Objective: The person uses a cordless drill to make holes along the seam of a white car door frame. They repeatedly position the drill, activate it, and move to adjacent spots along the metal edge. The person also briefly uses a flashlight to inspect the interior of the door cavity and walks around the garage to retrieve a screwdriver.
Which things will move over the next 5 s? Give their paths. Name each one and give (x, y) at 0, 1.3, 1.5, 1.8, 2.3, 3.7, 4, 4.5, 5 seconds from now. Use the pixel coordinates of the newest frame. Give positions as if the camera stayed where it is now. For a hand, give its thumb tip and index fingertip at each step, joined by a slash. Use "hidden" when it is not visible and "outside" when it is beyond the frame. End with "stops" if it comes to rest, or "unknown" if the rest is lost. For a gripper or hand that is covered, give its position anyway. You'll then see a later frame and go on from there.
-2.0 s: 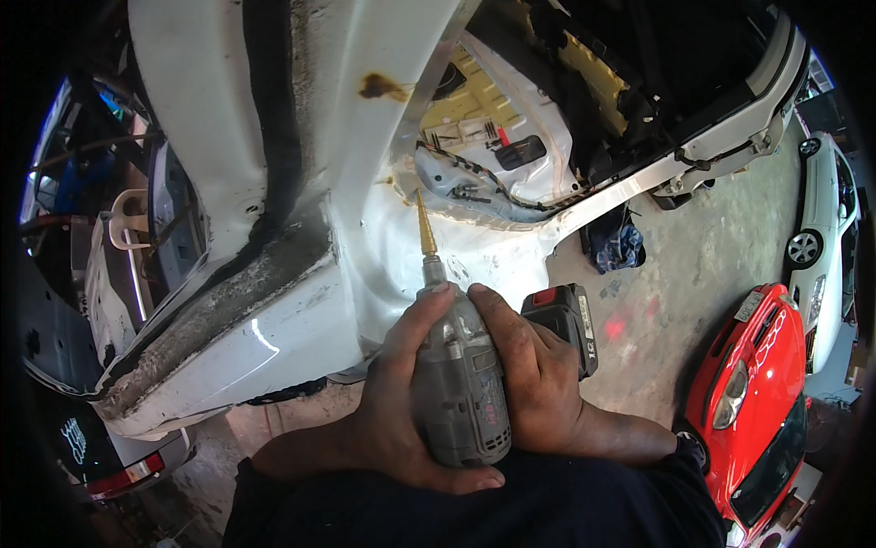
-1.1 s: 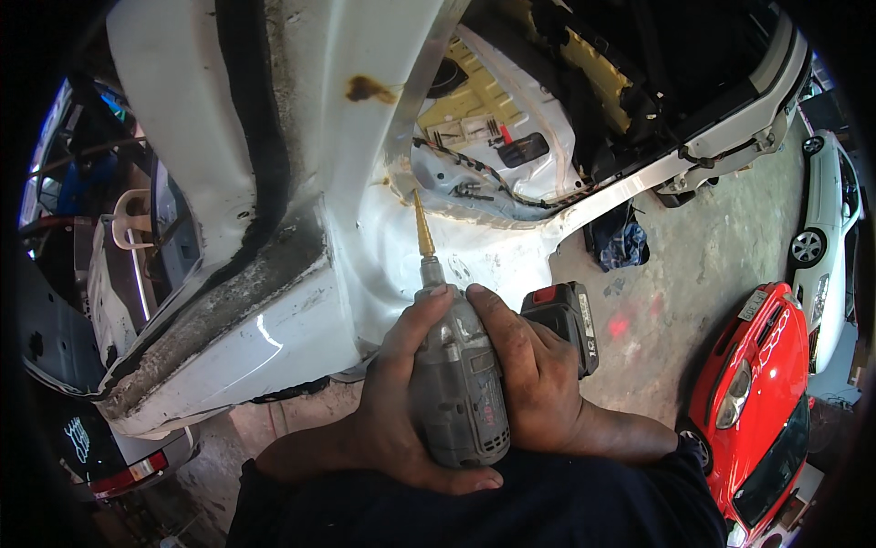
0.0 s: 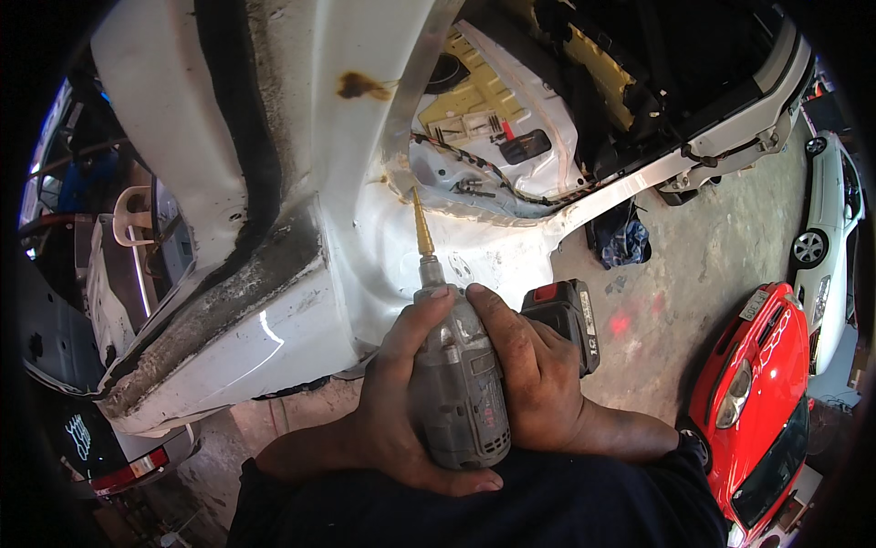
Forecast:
grey cordless drill: (460, 385) (460, 385) (460, 385) (460, 385) (461, 384) (467, 349) (456, 361) (469, 367) (467, 369)
right hand: (477, 363)/(483, 286) (476, 359)/(480, 281) (476, 359)/(479, 283) (478, 358)/(479, 282) (476, 357)/(479, 282) (452, 368)/(489, 257) (448, 379)/(483, 276) (461, 362)/(478, 278) (461, 359)/(481, 282)

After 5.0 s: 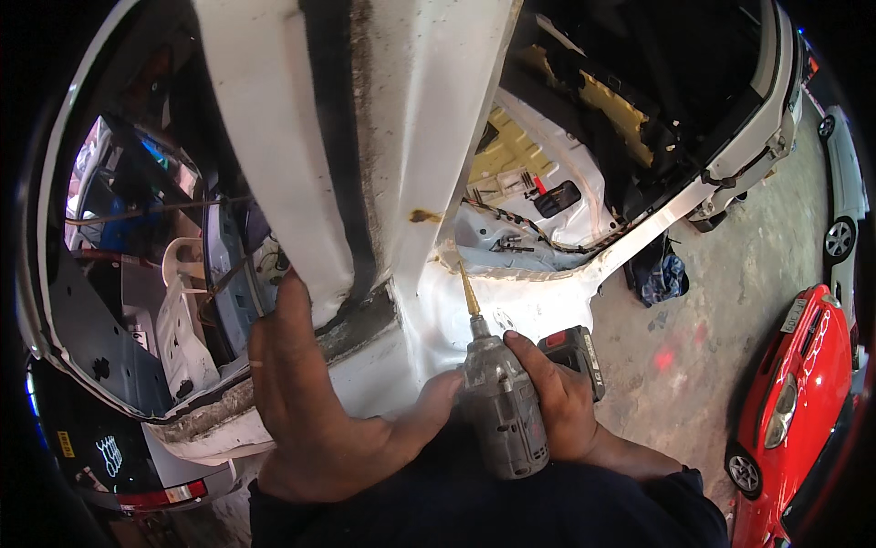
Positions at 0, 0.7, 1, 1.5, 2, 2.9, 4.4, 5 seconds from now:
grey cordless drill: (505, 407) (501, 410) (509, 408) (507, 408) (509, 408) (509, 410) (514, 407) (533, 429)
long gold step drill bit: (468, 292) (463, 296) (464, 294) (462, 295) (462, 296) (460, 298) (456, 304) (475, 323)
left hand: (416, 383)/(299, 267) (394, 394)/(285, 283) (366, 371)/(276, 273) (376, 382)/(284, 275) (376, 383)/(280, 275) (367, 382)/(272, 271) (365, 380)/(266, 288) (337, 309)/(279, 257)
right hand: (501, 400)/(514, 334) (503, 400)/(511, 333) (505, 398)/(515, 331) (503, 405)/(514, 330) (505, 406)/(512, 331) (503, 406)/(511, 332) (506, 405)/(510, 329) (518, 425)/(530, 358)

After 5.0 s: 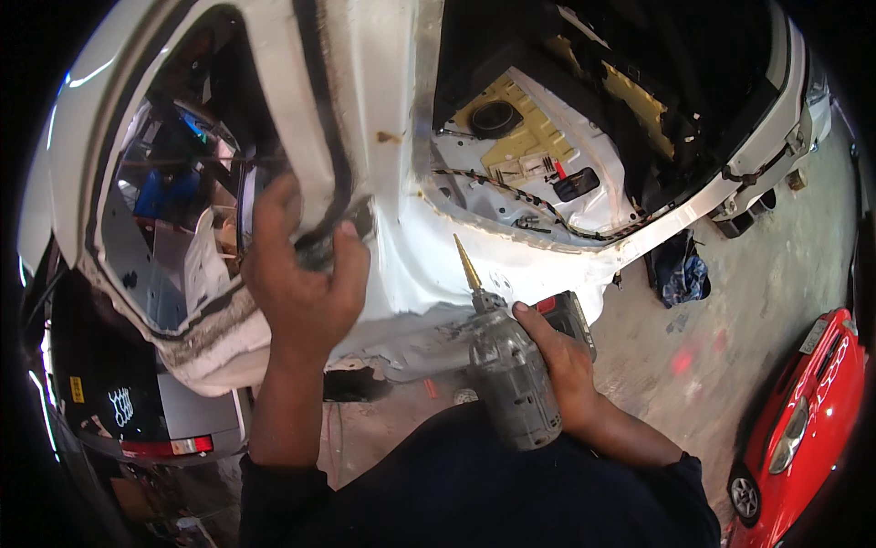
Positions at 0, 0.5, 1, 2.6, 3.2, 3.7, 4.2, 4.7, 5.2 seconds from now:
grey cordless drill: (515, 378) (606, 481) (647, 462) (620, 471) (624, 446) (707, 317) (724, 324) stops
long gold step drill bit: (467, 266) (543, 402) (607, 436) hidden (531, 361) (562, 200) hidden hidden hidden
left hand: (339, 227)/(297, 177) (552, 429)/(582, 398) (611, 451)/(642, 440) (528, 439)/(539, 432) (539, 375)/(534, 331) (563, 204)/(556, 202) (555, 195)/(551, 189) (560, 194)/(558, 190) (560, 175)/(555, 173)
right hand: (503, 376)/(515, 302) (585, 460)/(603, 425) (654, 407)/(622, 408) (590, 458)/(635, 424) (598, 442)/(635, 401) (690, 331)/(699, 283) (707, 336)/(721, 298) (707, 336)/(718, 307) (707, 336)/(716, 303)

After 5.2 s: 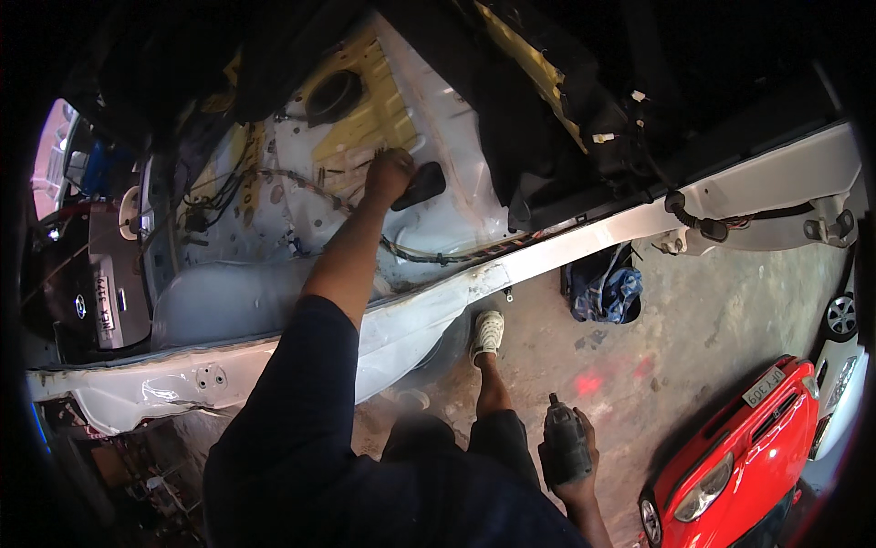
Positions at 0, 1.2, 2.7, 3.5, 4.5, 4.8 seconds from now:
grey cordless drill: (565, 444) outside (218, 469) (188, 430) (181, 439) (173, 442)
short gold step drill bit: hidden (201, 493) (152, 397) (141, 349) (139, 356) (135, 360)
left hand: (412, 166)/(406, 163) (203, 512)/(230, 501) (75, 403)/(54, 385) (90, 387)/(70, 369) (94, 395)/(69, 373) (100, 398)/(71, 374)
right hand: (541, 448)/(578, 407) outside (224, 474)/(196, 446) (189, 430)/(171, 400) (181, 434)/(164, 405) (178, 441)/(156, 412)

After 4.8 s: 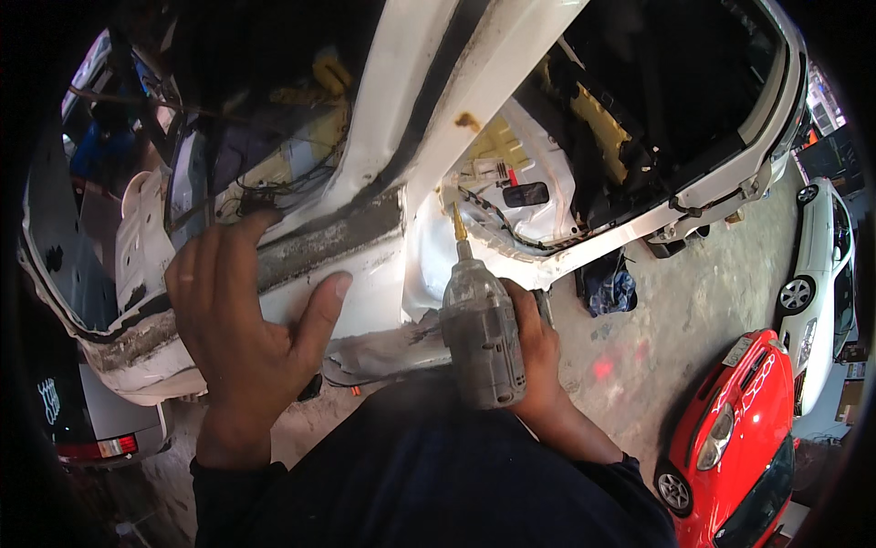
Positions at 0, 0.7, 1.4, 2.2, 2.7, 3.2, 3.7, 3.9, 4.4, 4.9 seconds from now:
grey cordless drill: (482, 334) (478, 343) (476, 344) (477, 346) (474, 345) (470, 348) (472, 347) stops
short gold step drill bit: (457, 225) (453, 232) (451, 231) stops
left hand: (335, 280)/(268, 219) (343, 325)/(266, 220) (337, 316)/(262, 223) (339, 317)/(261, 222) (325, 313)/(248, 227) (332, 318)/(249, 229) (331, 317)/(254, 226) stops

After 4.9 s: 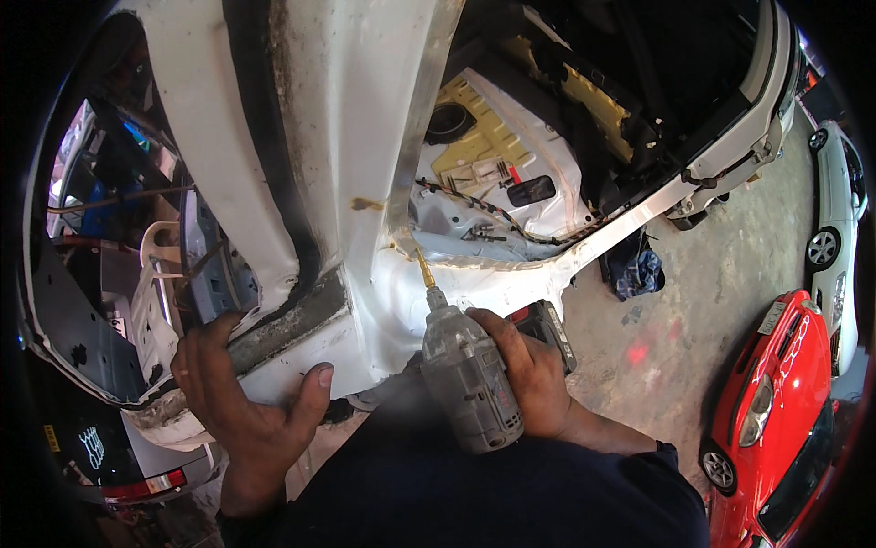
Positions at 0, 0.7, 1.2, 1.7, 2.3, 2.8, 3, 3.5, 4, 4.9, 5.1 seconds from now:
grey cordless drill: (471, 379) (472, 381) (470, 367) (521, 420) (600, 461) (738, 423) (755, 405) (695, 463) (670, 353) (655, 206) (637, 198)
short gold step drill bit: (424, 270) (425, 271) (424, 264) (453, 311) (554, 386) hidden hidden hidden hidden hidden hidden
left hand: (318, 370)/(231, 312) (318, 372)/(232, 313) (292, 340)/(235, 304) (310, 399)/(247, 367) (550, 402)/(574, 387) (603, 404)/(601, 387) (625, 433)/(621, 400) (605, 465)/(601, 432) (602, 393)/(584, 375) (624, 241)/(589, 227) (609, 237)/(573, 225)
right hand: (465, 376)/(478, 308) (469, 375)/(479, 312) (465, 379)/(479, 300) (501, 412)/(515, 355) (575, 445)/(598, 409) (711, 469)/(747, 393) (745, 442)/(757, 347) (650, 496)/(680, 422) (631, 381)/(622, 356) (623, 218)/(610, 214) (606, 217)/(594, 205)

